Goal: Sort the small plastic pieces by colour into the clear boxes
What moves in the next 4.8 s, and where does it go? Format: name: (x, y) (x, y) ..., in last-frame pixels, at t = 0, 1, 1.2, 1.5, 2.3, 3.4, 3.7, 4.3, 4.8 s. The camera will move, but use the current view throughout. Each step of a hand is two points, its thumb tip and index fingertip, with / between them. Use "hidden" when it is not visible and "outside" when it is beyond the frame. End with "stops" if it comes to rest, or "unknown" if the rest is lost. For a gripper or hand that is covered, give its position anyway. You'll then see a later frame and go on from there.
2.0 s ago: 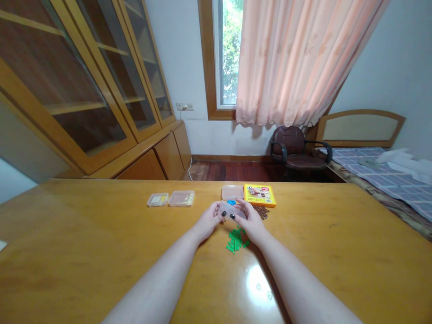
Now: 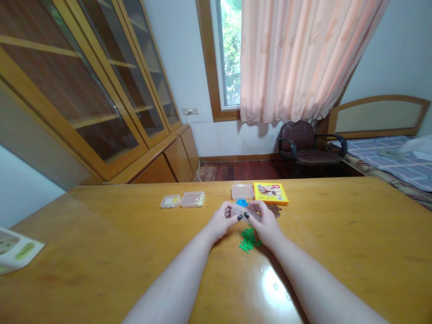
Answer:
clear plastic box with hinged lid: (241, 212) (251, 223) (255, 218) (250, 220) hidden (260, 201) (257, 203) (253, 204) (249, 207)
pile of small green plastic pieces: (250, 239) (250, 239) (250, 239) (250, 239) (251, 240) (247, 227) (246, 231) (246, 239) (246, 239)
left hand: (242, 217)/(237, 211) (247, 237)/(249, 221) (247, 233)/(246, 210) (242, 218)/(243, 207) (251, 237)/(255, 221) (267, 271)/(270, 240) (259, 248)/(258, 222) (247, 228)/(251, 225) (241, 225)/(241, 225)
right hand: (246, 214)/(249, 207) (269, 195)/(259, 202) (273, 194)/(262, 201) (271, 195)/(259, 203) unknown

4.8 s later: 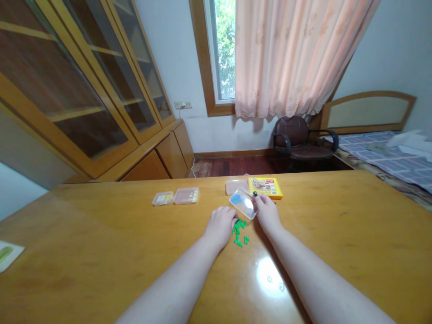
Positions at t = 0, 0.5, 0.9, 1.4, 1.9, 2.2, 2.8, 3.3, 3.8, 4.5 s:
clear plastic box with hinged lid: (244, 202) (243, 206) (250, 199) (248, 200) (248, 199) (248, 200) (242, 213) (247, 200) stops
left hand: (236, 220)/(236, 220) (236, 212)/(238, 211) (240, 216)/(241, 213) (243, 227)/(242, 224) (242, 226)/(241, 225) (242, 223)/(241, 224) (230, 209)/(233, 206) (237, 220)/(236, 218) (236, 218)/(234, 220) (235, 217)/(231, 220)
right hand: (253, 194)/(253, 201) (251, 196)/(250, 201) (260, 192)/(256, 198) (258, 192)/(256, 198) (258, 192)/(255, 198) (258, 193)/(255, 198) (248, 200)/(247, 207) (258, 194)/(256, 201) stops

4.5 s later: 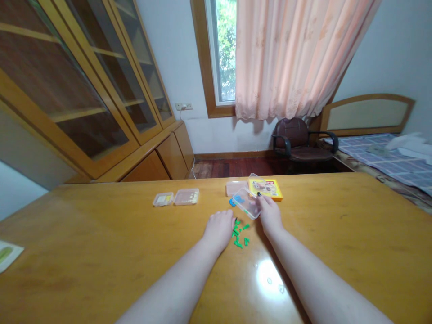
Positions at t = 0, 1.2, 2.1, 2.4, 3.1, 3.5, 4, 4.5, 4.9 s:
left hand: (235, 219)/(231, 222) (238, 220)/(236, 223) (229, 210)/(230, 204) (231, 213)/(231, 208) (240, 223)/(239, 224) stops

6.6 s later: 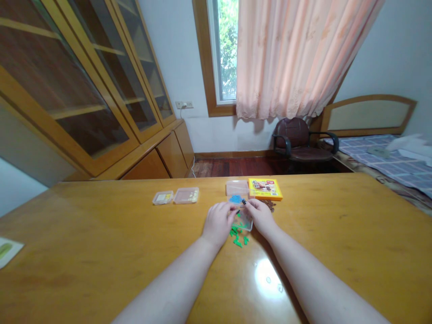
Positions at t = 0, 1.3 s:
clear plastic box with hinged lid: (243, 217) (249, 201)
left hand: (235, 212)/(236, 210) (230, 217)/(224, 214)
right hand: (244, 202)/(245, 210) (259, 194)/(255, 198)

